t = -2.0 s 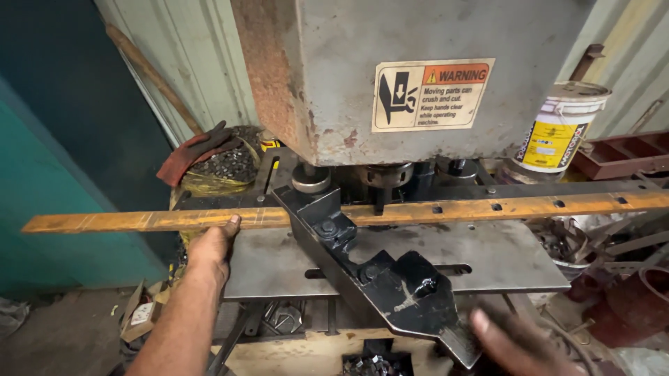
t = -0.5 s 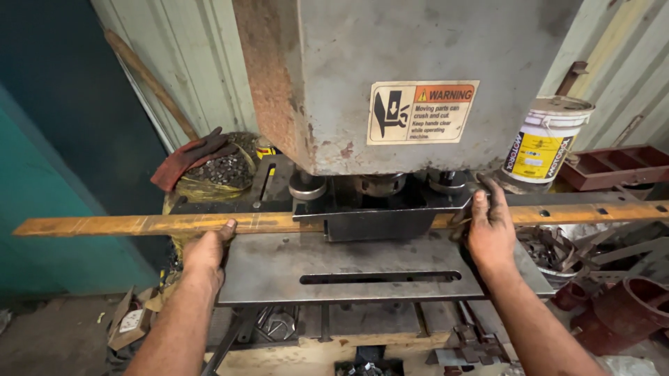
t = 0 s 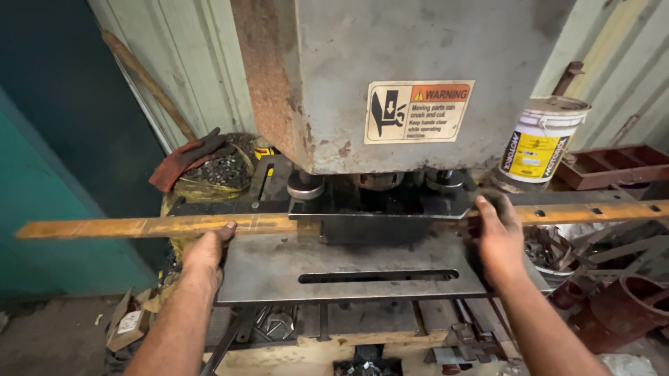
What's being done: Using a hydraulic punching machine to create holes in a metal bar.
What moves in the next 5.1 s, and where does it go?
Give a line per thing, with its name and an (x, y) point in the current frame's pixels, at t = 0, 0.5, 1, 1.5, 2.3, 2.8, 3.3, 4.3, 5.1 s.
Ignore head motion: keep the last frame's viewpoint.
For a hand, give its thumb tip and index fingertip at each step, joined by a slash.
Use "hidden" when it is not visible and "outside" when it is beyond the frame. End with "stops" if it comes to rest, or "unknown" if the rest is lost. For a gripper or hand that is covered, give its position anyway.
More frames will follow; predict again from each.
rusty flat metal bar: (277, 222) (370, 223) (386, 220) (388, 220) (391, 220) (391, 221) (447, 222) (446, 221) (393, 224)
black hinged stripper guard: (378, 219) (389, 259) (389, 259) (389, 259) (389, 259) (390, 261) (383, 220) (384, 219) (372, 284)
left hand: (233, 221)/(227, 222) (168, 220)/(181, 225) (229, 224)/(229, 225) (230, 222)/(230, 224) (230, 221)/(224, 219) stops
right hand: (486, 200)/(479, 194) (514, 225)/(526, 233) (537, 208)/(534, 206) (533, 211)/(545, 204) (535, 210)/(545, 204) (514, 267)/(523, 257) (482, 199)/(481, 192) (481, 195)/(484, 184) (516, 293)/(507, 298)

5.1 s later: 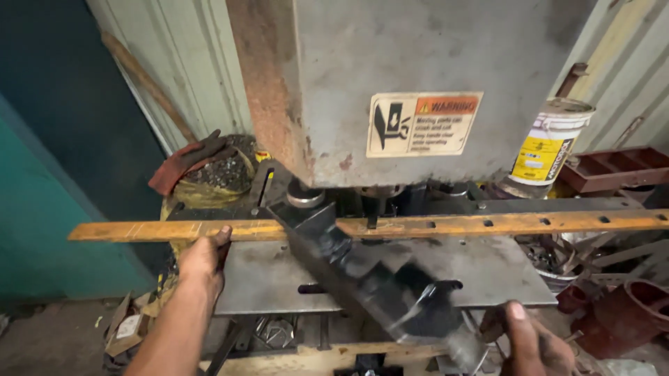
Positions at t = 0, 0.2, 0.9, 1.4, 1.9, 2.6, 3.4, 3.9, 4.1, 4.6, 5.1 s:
rusty flat metal bar: (392, 227) (391, 227) (405, 225) (405, 225) (406, 224) (405, 225) (407, 223) (446, 225) (445, 224) (445, 225) (407, 222)
black hinged stripper guard: (371, 287) (354, 291) (354, 291) (354, 291) (354, 291) (354, 291) (383, 245) (380, 221) (380, 220) (381, 221) (384, 244)
left hand: (227, 227)/(223, 225) (202, 227)/(206, 238) (224, 225)/(228, 229) stops
right hand: (516, 297)/(507, 302) (511, 234)/(562, 235) (555, 218)/(552, 216) (537, 216)/(554, 207) (539, 214)/(553, 205) (541, 215)/(545, 212) (493, 257)/(489, 259) (478, 197)/(483, 181) (477, 194)/(475, 185) (478, 195)/(475, 187) (506, 248)/(498, 244)

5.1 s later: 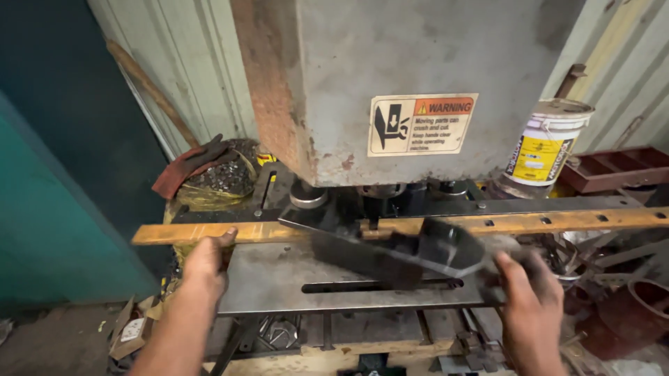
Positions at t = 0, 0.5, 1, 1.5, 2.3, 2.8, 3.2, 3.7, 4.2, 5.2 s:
rusty flat metal bar: (408, 226) (419, 229) (429, 228) (423, 229) (420, 229) (419, 227) (422, 228) (449, 225) (447, 226) (431, 225)
black hinged stripper guard: (385, 249) (387, 278) (387, 278) (387, 278) (387, 278) (387, 278) (390, 275) (383, 224) (382, 225) (384, 264)
left hand: (232, 230)/(230, 232) (184, 234)/(193, 235) (236, 231)/(233, 233) (218, 231)/(217, 233) (216, 230)/(214, 233) (220, 228)/(218, 230) (220, 226)/(219, 229) (221, 227)/(218, 231) (223, 226)/(222, 231) (224, 222)/(220, 225)
right hand: (504, 250)/(497, 247) (532, 227)/(536, 223) (532, 222)/(539, 213) (529, 220)/(539, 210) (532, 218)/(541, 211) (525, 228)/(533, 239) (505, 317)/(498, 300) (481, 195)/(481, 193) (484, 192)/(476, 200) (511, 282)/(509, 270)

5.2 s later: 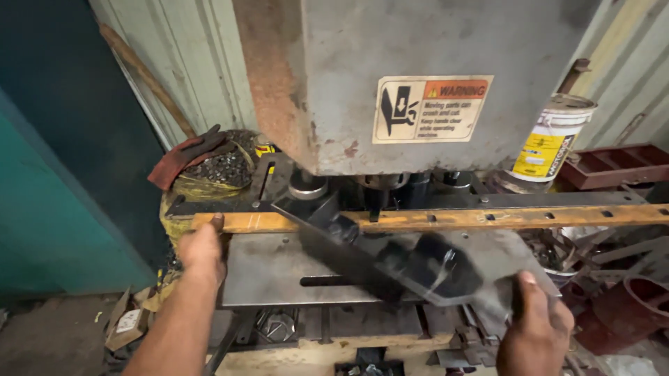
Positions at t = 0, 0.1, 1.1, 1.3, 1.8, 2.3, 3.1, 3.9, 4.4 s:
rusty flat metal bar: (434, 219) (435, 221) (456, 221) stops
black hinged stripper guard: (387, 259) (380, 278) (380, 278) (380, 278) (380, 278) (380, 278) (380, 278) (382, 275) (384, 222)
left hand: (223, 215)/(220, 218) (224, 218)/(205, 228) (280, 235)/(248, 245) (280, 233)/(260, 230) (281, 233)/(255, 245) (280, 232)/(255, 245) (282, 234)/(234, 223) (283, 237)/(250, 236) (282, 237)/(248, 232)
right hand: (517, 278)/(515, 266) (530, 257)/(524, 259) (539, 212)/(546, 207) (537, 212)/(547, 205) (541, 214)/(556, 205) (540, 212)/(553, 205) (539, 214)/(546, 207) (483, 342)/(482, 312) (483, 199)/(482, 188)

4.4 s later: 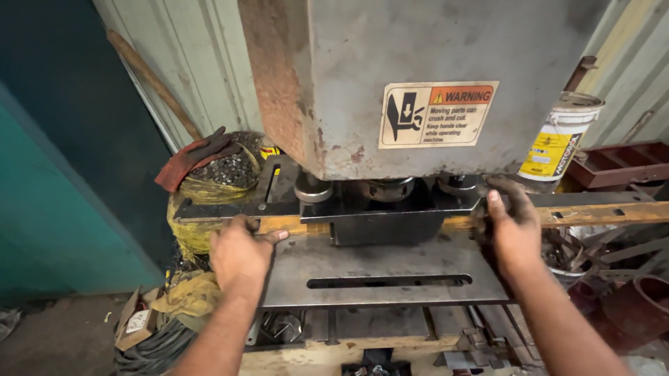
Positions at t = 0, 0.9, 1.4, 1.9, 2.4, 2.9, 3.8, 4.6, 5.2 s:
rusty flat metal bar: (460, 221) (463, 223) (537, 220) (469, 219) (490, 212) (491, 220) stops
black hinged stripper guard: (389, 220) (391, 220) (390, 223) (377, 285) stops
left hand: (286, 236)/(252, 231) (286, 234)/(255, 222) (286, 234)/(254, 223) (285, 233)/(256, 222) (289, 235)/(294, 222) (306, 248)/(311, 237) (307, 239)/(314, 232) (306, 242)/(310, 227) (307, 240)/(307, 228)
right hand: (488, 197)/(488, 186) (493, 194)/(500, 186) (498, 201)/(494, 192) (521, 246)/(535, 245) (519, 214)/(521, 210) (555, 207)/(570, 205) (547, 209)/(559, 202) (545, 212)/(552, 209) (505, 359)/(518, 303)

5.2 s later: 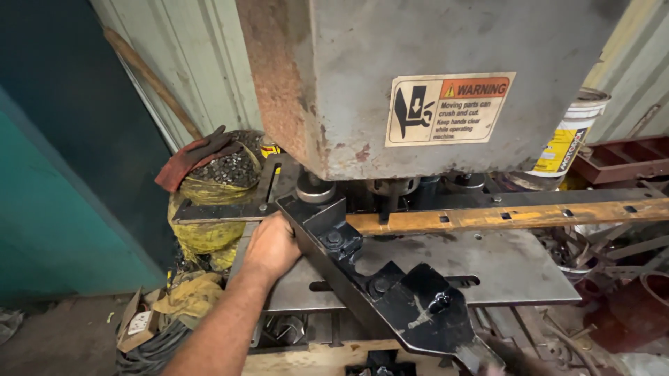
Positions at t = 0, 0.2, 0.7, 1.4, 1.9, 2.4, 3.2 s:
rusty flat metal bar: (497, 217) (499, 218) (557, 214) (554, 215) (553, 216) (572, 216) (524, 217)
black hinged stripper guard: (382, 285) (384, 280) (394, 221) (394, 217) (393, 218) (395, 222) (392, 261)
left hand: (308, 237)/(308, 224) (311, 235)/(309, 223) (320, 236)/(309, 233) (320, 233)/(309, 234) (319, 232)/(312, 231) (317, 231)/(305, 231) (307, 252)/(304, 234)
right hand: (511, 356)/(524, 300) (497, 346)/(509, 308) (497, 192)/(497, 184) (497, 186)/(490, 181) (498, 187)/(490, 182) (507, 202)/(501, 194) (495, 299)/(505, 289)

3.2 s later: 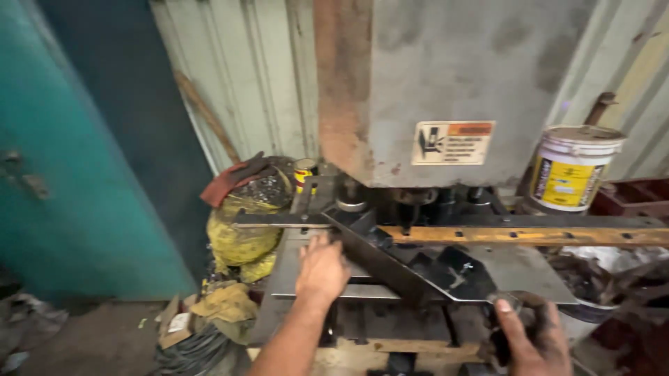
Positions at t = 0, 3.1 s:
left hand: (339, 261)/(337, 247) (271, 262)/(265, 269)
right hand: (500, 304)/(509, 297) (533, 134)/(530, 131)

